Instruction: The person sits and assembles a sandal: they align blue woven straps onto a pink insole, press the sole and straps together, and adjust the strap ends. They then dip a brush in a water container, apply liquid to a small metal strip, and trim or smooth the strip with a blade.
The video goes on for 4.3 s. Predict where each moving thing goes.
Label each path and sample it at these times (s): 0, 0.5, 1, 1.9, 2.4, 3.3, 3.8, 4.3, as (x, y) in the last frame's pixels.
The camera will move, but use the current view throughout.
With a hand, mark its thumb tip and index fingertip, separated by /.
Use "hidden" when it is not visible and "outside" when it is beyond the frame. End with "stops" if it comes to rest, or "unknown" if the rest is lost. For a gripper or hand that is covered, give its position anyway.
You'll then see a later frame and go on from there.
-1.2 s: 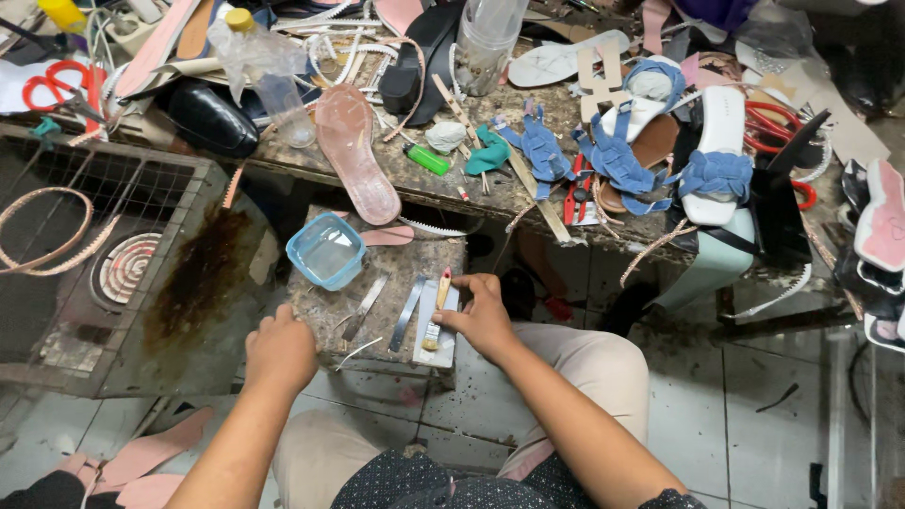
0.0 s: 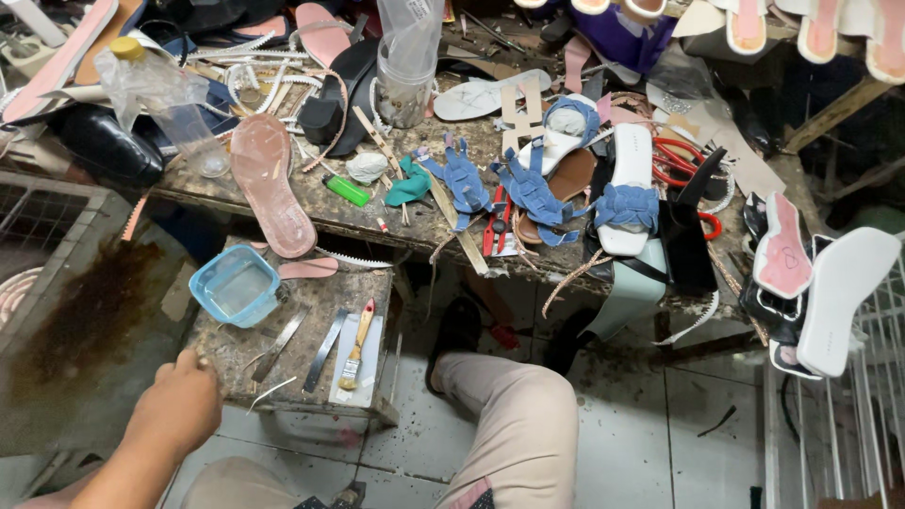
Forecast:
white cigarette: hidden hidden hidden (621, 407) (380, 378) (361, 415) (365, 425) (343, 455)
left hand: (209, 386)/(206, 378) (224, 390)/(210, 364) (208, 409)/(204, 372) (156, 498)/(123, 483) outside outside outside outside

